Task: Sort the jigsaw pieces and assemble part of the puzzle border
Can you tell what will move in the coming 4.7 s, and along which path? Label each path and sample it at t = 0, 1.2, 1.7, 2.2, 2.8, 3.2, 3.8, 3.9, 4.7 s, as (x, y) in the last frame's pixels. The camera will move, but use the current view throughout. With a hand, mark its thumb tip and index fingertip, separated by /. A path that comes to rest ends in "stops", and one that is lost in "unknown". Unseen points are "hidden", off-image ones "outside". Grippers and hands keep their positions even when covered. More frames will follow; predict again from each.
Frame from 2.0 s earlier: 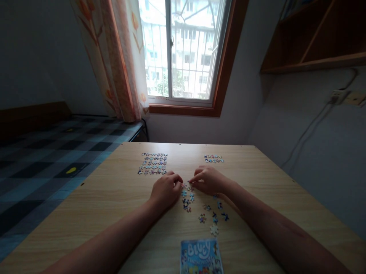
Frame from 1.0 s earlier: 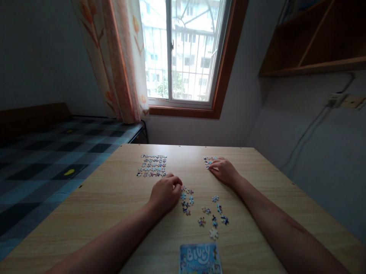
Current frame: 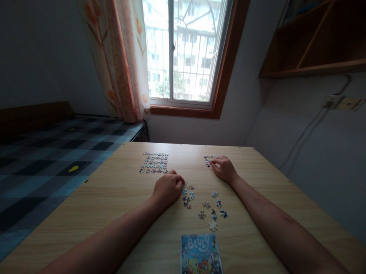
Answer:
orange and pink jigsaw piece: hidden (205, 179) (214, 171) (215, 170) (212, 165) stops
pale multicolored jigsaw piece: (191, 188) (191, 188) (191, 188) (191, 188) (191, 188) (191, 188) (191, 188) (191, 188) (202, 180)
right hand: (211, 163)/(210, 165) (207, 174)/(206, 177) (214, 171)/(214, 173) (218, 171)/(215, 171) (216, 169)/(213, 165) (212, 170)/(210, 165) (213, 169)/(211, 165) (213, 169)/(211, 163) (206, 180)/(199, 180)

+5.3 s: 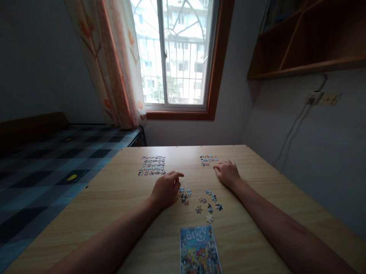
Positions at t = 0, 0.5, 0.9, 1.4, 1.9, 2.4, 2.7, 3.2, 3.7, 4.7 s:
light blue patterned jigsaw piece: (182, 190) (182, 190) (182, 190) (182, 190) (189, 185) (197, 180) (215, 172) (216, 166) stops
left hand: (176, 182)/(184, 178) (177, 182)/(184, 181) (177, 184)/(183, 183) (177, 184)/(183, 188) (181, 184)/(190, 181) (178, 186)/(186, 190) (179, 189)/(188, 191) (178, 188)/(188, 189) (178, 188)/(188, 187) (178, 188)/(188, 190)
right hand: (216, 168)/(214, 169) (214, 168)/(211, 166) (214, 166)/(211, 164) (214, 167)/(211, 165) (204, 176)/(198, 173) (201, 182)/(198, 182) (215, 171)/(217, 172) (218, 166)/(216, 165) stops

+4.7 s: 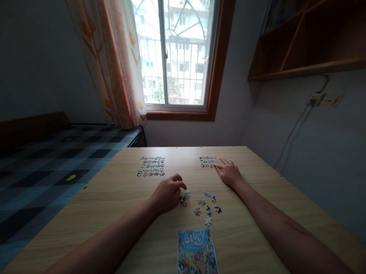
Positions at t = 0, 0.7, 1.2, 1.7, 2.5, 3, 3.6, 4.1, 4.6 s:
sky blue jigsaw piece: (188, 195) (188, 195) (191, 189) (211, 179) (221, 172) (223, 168) (220, 166) stops
dark multicolored jigsaw piece: hidden hidden hidden (183, 199) (183, 199) (183, 199) (183, 199) (183, 197) (190, 190)
right hand: (217, 168)/(215, 166) (213, 168)/(211, 172) (196, 189)/(191, 193) (210, 178)/(212, 181) (220, 172)/(221, 175) (225, 169)/(222, 169) (221, 168)/(218, 167) (221, 168)/(218, 167) (222, 166)/(218, 164)

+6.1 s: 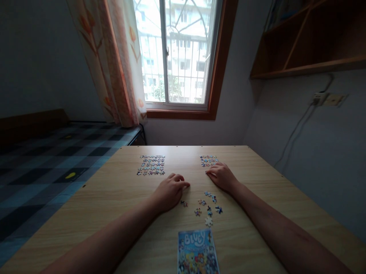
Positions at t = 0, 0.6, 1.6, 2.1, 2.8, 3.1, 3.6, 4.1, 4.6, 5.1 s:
blue and white jigsaw piece: (207, 193) (207, 193) (206, 192) (213, 176) (210, 170) stops
blue and teal jigsaw piece: (214, 199) (214, 199) (214, 199) (214, 199) (214, 199) (214, 199) (214, 199) (214, 199) (219, 180) (216, 174)
right hand: (208, 173)/(207, 175) (209, 171)/(205, 169) (204, 189)/(197, 174) (215, 169)/(210, 159) (215, 172)/(209, 170) (216, 171)/(209, 169) (213, 172)/(207, 170) (211, 189)/(216, 187) (220, 180)/(220, 180) (219, 174)/(216, 176)

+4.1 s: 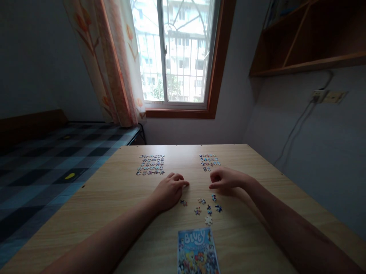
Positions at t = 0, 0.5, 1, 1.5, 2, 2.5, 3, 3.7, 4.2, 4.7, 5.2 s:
blue and teal jigsaw piece: (214, 197) (219, 179) (216, 173) (214, 169) stops
navy blue jigsaw piece: (218, 209) (218, 209) (218, 209) (218, 209) (218, 209) (221, 201) (219, 169) stops
purple and brown jigsaw piece: (184, 202) (184, 202) (184, 202) (184, 202) (184, 202) (184, 202) (184, 202) (184, 202) (186, 200) (188, 197) (223, 174)
left hand: (181, 188)/(190, 186) (180, 188)/(190, 186) (180, 188)/(190, 186) (180, 188)/(190, 186) (180, 188)/(190, 186) (180, 188)/(190, 186) (181, 188)/(190, 186) (181, 188)/(190, 186) (184, 197)/(191, 187) (184, 183)/(188, 183) (185, 185)/(188, 184)
right hand: (210, 188)/(216, 186) (219, 179)/(219, 179) (218, 173)/(216, 174) (215, 170)/(213, 171) (215, 172)/(214, 172) (222, 201)/(226, 193) (219, 169)/(225, 169) (219, 167)/(225, 168) (215, 166)/(222, 171) (192, 198)/(189, 200) (225, 176)/(222, 176)

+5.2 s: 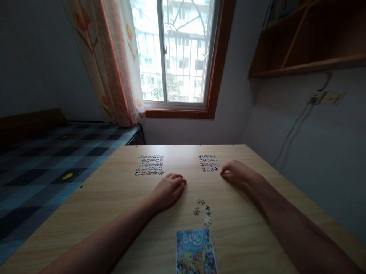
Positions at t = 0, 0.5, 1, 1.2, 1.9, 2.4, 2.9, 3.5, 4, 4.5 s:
orange and lilac jigsaw piece: (201, 202) (201, 202) (201, 202) (201, 202) (201, 202) (201, 202) (208, 181) (207, 176) stops
tan and blue jigsaw piece: (196, 212) (196, 212) (196, 212) (196, 212) (196, 212) (196, 212) (198, 210) (195, 204) stops
left hand: (184, 185)/(187, 184) (183, 187)/(187, 186) (184, 187)/(188, 186) (183, 187)/(188, 186) (184, 187)/(188, 185) (188, 201)/(190, 204) (196, 210)/(199, 211) (192, 200)/(191, 205) (189, 195)/(191, 200) (189, 195)/(190, 200)
right hand: (224, 176)/(221, 177) (224, 171)/(221, 173) (224, 170)/(221, 172) (224, 170)/(221, 172) (217, 170)/(216, 171) (204, 202)/(200, 204) (210, 180)/(207, 182) (209, 177)/(206, 178) stops

